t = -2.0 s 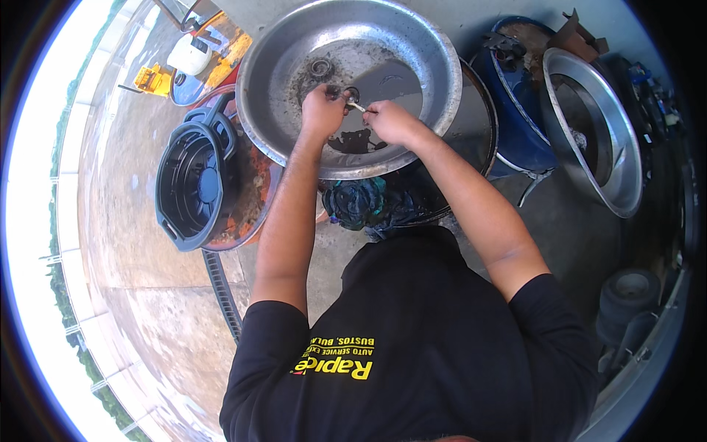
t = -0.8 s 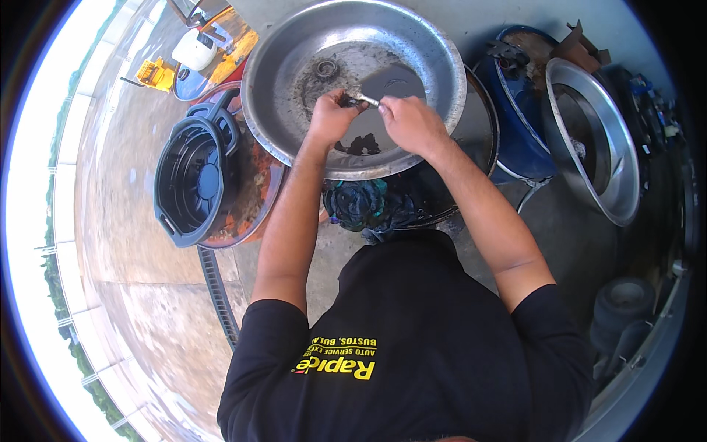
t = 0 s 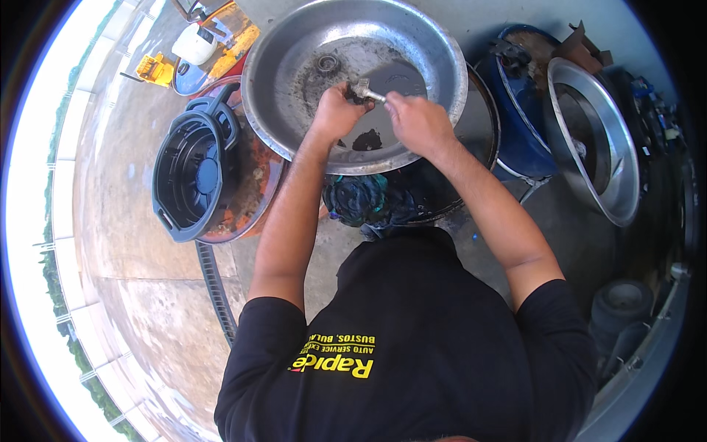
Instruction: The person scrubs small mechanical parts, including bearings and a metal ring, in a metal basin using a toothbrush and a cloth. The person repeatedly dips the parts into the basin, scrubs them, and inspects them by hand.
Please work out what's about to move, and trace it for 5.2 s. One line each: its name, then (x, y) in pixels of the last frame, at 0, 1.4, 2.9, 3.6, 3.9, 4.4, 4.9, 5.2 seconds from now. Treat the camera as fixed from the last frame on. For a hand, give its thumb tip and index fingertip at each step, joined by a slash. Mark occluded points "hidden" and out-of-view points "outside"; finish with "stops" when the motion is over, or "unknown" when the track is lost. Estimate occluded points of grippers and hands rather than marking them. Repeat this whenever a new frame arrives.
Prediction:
white toothbrush: (374, 95) (384, 90) (386, 77) (373, 90) (378, 79) (396, 80) (442, 110) (466, 120)
small roller bearing: (357, 95) (365, 100) (358, 87) (354, 90) (369, 90) (348, 91) (354, 49) (361, 56)
left hand: (371, 106)/(365, 97) (380, 110)/(369, 105) (318, 88)/(363, 78) (323, 86)/(361, 78) (329, 83)/(368, 78) (353, 90)/(357, 92) (352, 62)/(348, 53) (357, 71)/(357, 61)
right hand: (391, 102)/(396, 103) (398, 105)/(401, 103) (392, 97)/(397, 95) (393, 99)/(398, 97) (390, 91)/(395, 88) (410, 93)/(414, 93) (452, 127)/(454, 124) (473, 135)/(473, 134)

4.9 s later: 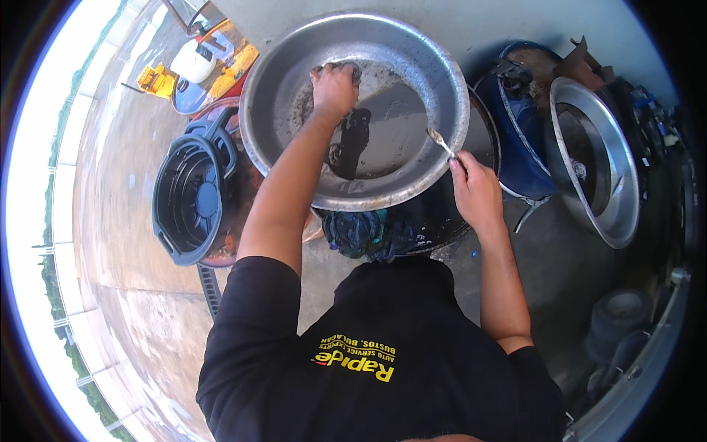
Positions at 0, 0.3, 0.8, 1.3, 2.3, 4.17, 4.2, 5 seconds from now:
white toothbrush: (442, 143) (466, 151) (452, 145) (454, 149) (459, 162) (442, 171) (443, 170) (467, 182)
small roller bearing: (353, 73) (361, 79) (377, 117) (388, 136) hidden hidden hidden hidden
left hand: (351, 87)/(347, 77) (356, 95)/(357, 84) (367, 126)/(367, 109) (380, 151)/(387, 122) (321, 124)/(314, 106) (325, 110)/(324, 81) (326, 108)/(324, 80) (347, 125)/(343, 95)
right hand: (452, 160)/(454, 157) (473, 168)/(473, 165) (462, 159)/(462, 157) (463, 165)/(463, 164) (463, 175)/(464, 175) (452, 190)/(450, 187) (453, 191)/(452, 188) (473, 199)/(474, 195)

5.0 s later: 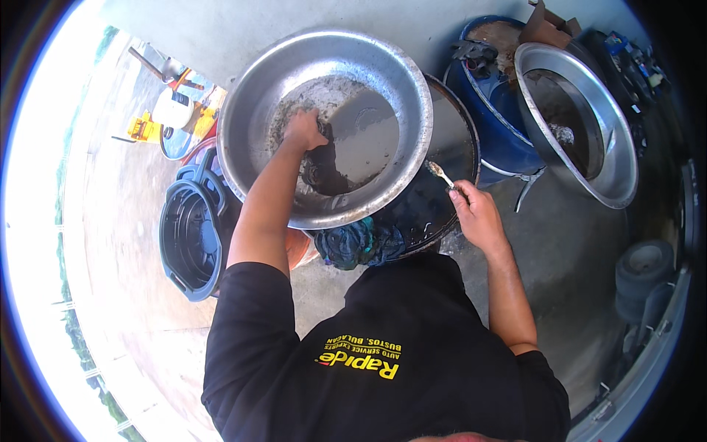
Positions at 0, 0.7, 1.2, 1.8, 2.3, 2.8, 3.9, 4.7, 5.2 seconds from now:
white toothbrush: (443, 176) (445, 174) (440, 174) (444, 173) (443, 172) (388, 155) (374, 152) (393, 121) (374, 141)
large roller bearing: hidden (372, 150) (380, 159) (357, 124) (361, 146) (369, 151) (357, 154) (353, 152) (342, 150)
left hand: (324, 142)/(315, 113) (362, 167)/(374, 144) (367, 165)/(375, 149) (363, 135)/(351, 123) (363, 150)/(356, 138) (374, 160)/(365, 129) (371, 161)/(353, 134) (367, 162)/(343, 138) (355, 156)/(343, 135)
right hand: (452, 191)/(454, 187) (454, 190)/(455, 187) (449, 189)/(450, 186) (455, 189)/(457, 187) (454, 187)/(455, 184) (411, 166)/(413, 164) (388, 164)/(395, 163) (404, 136)/(409, 137) (390, 157)/(395, 156)

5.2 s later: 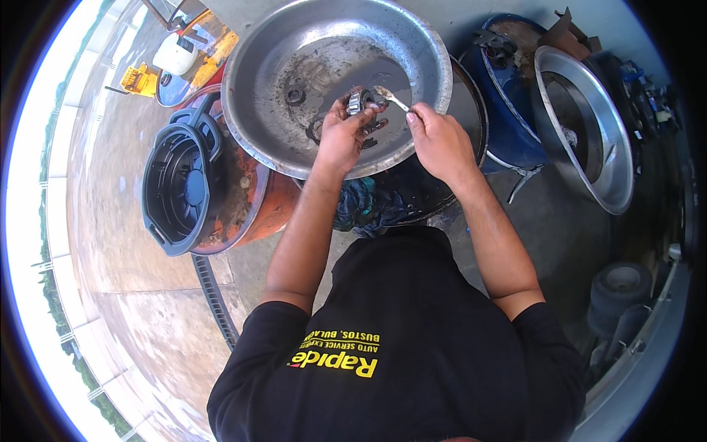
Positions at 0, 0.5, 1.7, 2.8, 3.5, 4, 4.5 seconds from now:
white toothbrush: (394, 99) (384, 109) (388, 117) (392, 100) (380, 105) (413, 94) (438, 115)
large roller bearing: (360, 103) (368, 113) (371, 118) (354, 113) (367, 119) (361, 116) (350, 107)
left hand: (371, 112)/(360, 91) (386, 123)/(370, 92) (384, 131)/(366, 92) (363, 140)/(382, 110) (367, 144)/(382, 134) (361, 125)/(363, 109) (351, 100)/(343, 100)
right hand: (409, 117)/(412, 118) (405, 122)/(410, 123) (408, 124)/(412, 122) (410, 111)/(412, 111) (405, 112)/(409, 110) (429, 108)/(432, 108) (448, 130)/(449, 133)

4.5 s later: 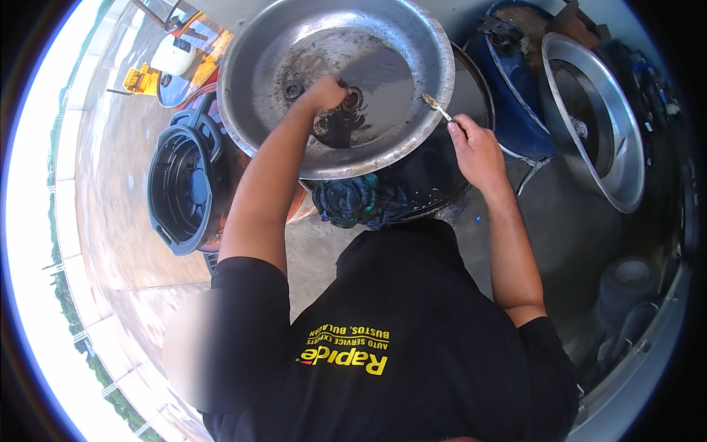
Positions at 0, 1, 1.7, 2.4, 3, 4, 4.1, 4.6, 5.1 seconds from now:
white toothbrush: (439, 108) (375, 114) (398, 99) stops
large roller bearing: (350, 99) (350, 100) (349, 116) (359, 114) (354, 125) (324, 60) (323, 66) (320, 75) (314, 63)
left hand: (350, 93)/(342, 92) (344, 98)/(335, 89) (330, 120)/(324, 107) (326, 144)/(328, 138) (311, 137)/(311, 128) (299, 127)/(288, 113) stops
right hand: (450, 123)/(451, 125) (390, 114)/(391, 114) (364, 124)/(348, 104) (366, 129)/(350, 99) (368, 137)/(349, 107) (326, 76)/(313, 54) (326, 78)/(313, 56) (326, 82)/(312, 63) (318, 76)/(306, 59)

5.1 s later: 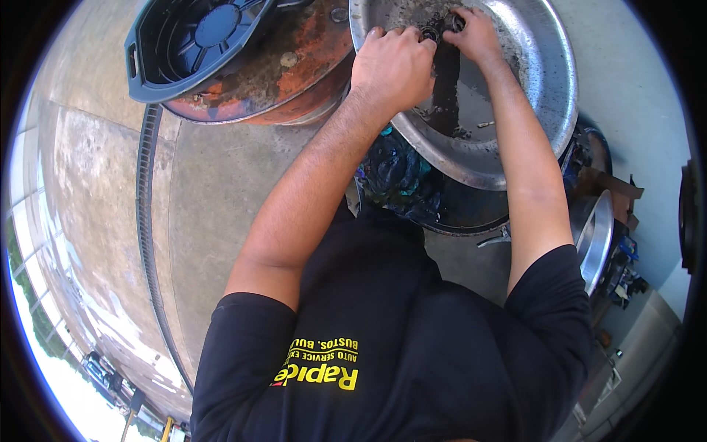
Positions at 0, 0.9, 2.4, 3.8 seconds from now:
right hand: (447, 34)/(451, 11) (452, 41)/(455, 14) (462, 29)/(462, 7) (461, 37)/(464, 25)

